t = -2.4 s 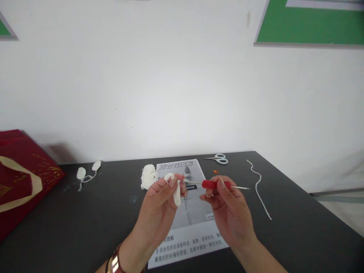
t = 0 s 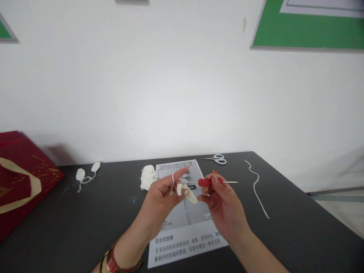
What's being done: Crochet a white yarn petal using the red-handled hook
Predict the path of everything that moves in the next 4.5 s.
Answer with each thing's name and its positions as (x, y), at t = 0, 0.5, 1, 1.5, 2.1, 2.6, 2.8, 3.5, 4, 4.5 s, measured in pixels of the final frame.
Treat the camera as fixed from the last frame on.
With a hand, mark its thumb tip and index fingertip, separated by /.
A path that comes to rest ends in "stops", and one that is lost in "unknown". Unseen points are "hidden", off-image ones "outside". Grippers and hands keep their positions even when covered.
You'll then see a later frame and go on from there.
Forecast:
red-handled crochet hook: (209, 182) (206, 187) (205, 186) (210, 192) (213, 192) (208, 191) (210, 184) (220, 184) (224, 185) (223, 186)
white crocheted petal in progress: (188, 193) (189, 192) (186, 191) (191, 206) (195, 205) (192, 198) (194, 197) (194, 197) (193, 196) (196, 196)
left hand: (189, 189)/(186, 170) (191, 187)/(192, 178) (191, 184)/(187, 171) (168, 202)/(173, 203) (171, 189)/(184, 186) (194, 196)/(191, 170) (193, 194)/(192, 175) (191, 194)/(186, 170) (189, 195)/(183, 168) (192, 194)/(190, 183)
right hand: (213, 177)/(209, 178) (205, 186)/(204, 183) (194, 193)/(200, 181) (202, 199)/(207, 191) (206, 199)/(211, 191) (199, 195)/(203, 191) (205, 183)/(206, 183) (217, 179)/(215, 183) (220, 180)/(218, 184) (221, 180)/(219, 183)

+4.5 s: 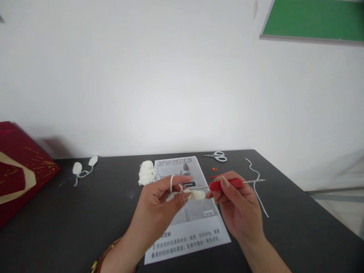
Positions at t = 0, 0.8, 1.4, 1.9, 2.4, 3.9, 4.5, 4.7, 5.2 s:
red-handled crochet hook: (225, 185) (234, 190) (233, 192) (230, 195) (229, 192) (229, 190) (224, 184) stops
left hand: (191, 193)/(189, 181) (191, 192)/(188, 192) (193, 191)/(191, 190) (192, 188)/(190, 188) (190, 187)/(189, 185) (191, 187)/(188, 187) stops
right hand: (222, 179)/(220, 182) (229, 184)/(230, 185) (229, 188)/(228, 186) (226, 191)/(225, 189) (225, 191)/(226, 185) (226, 183)/(225, 185) (224, 177)/(224, 186) (225, 178)/(225, 185) (222, 177)/(222, 183)

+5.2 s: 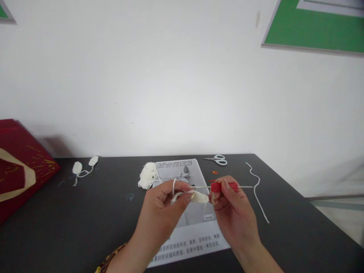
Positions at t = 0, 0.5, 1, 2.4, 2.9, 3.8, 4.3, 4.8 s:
red-handled crochet hook: (224, 187) (227, 189) (224, 189) (218, 185) (224, 186) (231, 188) stops
left hand: (195, 193)/(191, 190) (190, 190)/(188, 180) (191, 190)/(189, 180) (194, 194)/(192, 178) (190, 191)/(181, 164) (189, 189)/(172, 159) (192, 193)/(187, 191) (192, 192)/(189, 192)
right hand: (223, 181)/(222, 186) (226, 183)/(224, 186) (223, 183)/(221, 185) (219, 179)/(218, 184) (224, 181)/(222, 184) (229, 183)/(227, 185) stops

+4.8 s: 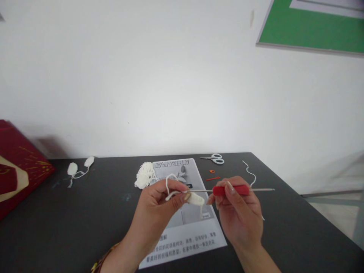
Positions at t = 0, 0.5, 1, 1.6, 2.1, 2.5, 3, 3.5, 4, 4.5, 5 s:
red-handled crochet hook: (230, 190) (227, 189) (224, 186) (220, 186) (223, 186) (226, 188) (226, 189) (214, 187) (211, 184) (207, 208) (215, 196)
white crocheted petal in progress: (194, 199) (194, 197) (195, 200) (196, 203) (196, 205) (196, 208) (195, 210) (197, 204) (192, 192) (184, 188) (184, 198)
left hand: (190, 193)/(187, 192) (191, 193)/(188, 191) (191, 195)/(190, 189) (191, 196)/(192, 180) (190, 200)/(192, 182) (188, 201)/(194, 185) (188, 202)/(188, 170) (193, 197)/(174, 158) (191, 186)/(170, 153) (188, 185)/(164, 158) (186, 195)/(174, 155)
right hand: (228, 185)/(227, 187) (225, 184)/(222, 187) (221, 180)/(221, 186) (219, 180)/(218, 186) (220, 180)/(221, 187) (221, 182)/(223, 190) (221, 183)/(223, 191) (212, 180)/(213, 186) (208, 179)/(207, 181) (198, 205)/(194, 197) (209, 197)/(207, 192)

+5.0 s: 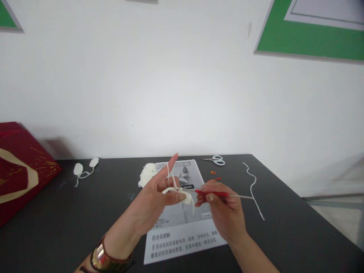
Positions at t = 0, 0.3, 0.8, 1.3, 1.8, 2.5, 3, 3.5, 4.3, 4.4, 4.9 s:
red-handled crochet hook: (212, 194) (217, 194) (221, 196) (223, 195) (224, 197) stops
white crocheted petal in progress: (184, 196) (183, 200) (181, 212) (176, 219) (179, 214) (180, 209) (181, 208) (182, 208) (183, 205) stops
left hand: (186, 192)/(176, 157) (186, 198)/(175, 156) (182, 211)/(183, 165) (178, 222)/(188, 174) (180, 215)/(186, 171) (181, 209)/(182, 193) (182, 209)/(183, 194) (184, 207)/(179, 199) stops
right hand: (206, 195)/(205, 190) (214, 194)/(211, 191) (218, 195)/(217, 195) (223, 194)/(222, 195) (223, 195)/(221, 196) (221, 196)/(218, 195) stops

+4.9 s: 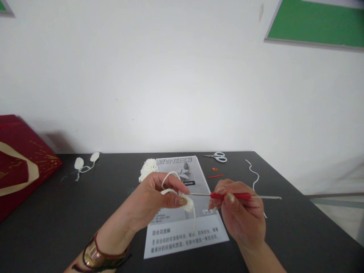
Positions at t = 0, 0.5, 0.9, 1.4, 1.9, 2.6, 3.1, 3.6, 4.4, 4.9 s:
red-handled crochet hook: (230, 196) (230, 196) (229, 197) (226, 196) (227, 194) (227, 195) (220, 192) (210, 184) (214, 199) (224, 196)
white crocheted petal in progress: (187, 202) (187, 203) (188, 203) (189, 205) (188, 204) (189, 204) (190, 201) (188, 190) (189, 196) (188, 206)
left hand: (187, 202)/(185, 194) (187, 203)/(185, 193) (187, 203)/(185, 194) (189, 204)/(190, 187) (188, 202)/(191, 177) (188, 201)/(192, 176) (191, 198)/(185, 158) (192, 186)/(167, 148) (186, 194)/(178, 152) (183, 202)/(178, 153)
right hand: (227, 194)/(226, 193) (228, 195)/(226, 193) (227, 195)/(225, 194) (223, 195)/(220, 194) (224, 191)/(223, 189) (223, 190)/(221, 189) (217, 187)/(214, 187) (208, 181)/(204, 180) (208, 200)/(205, 196) (221, 196)/(217, 193)

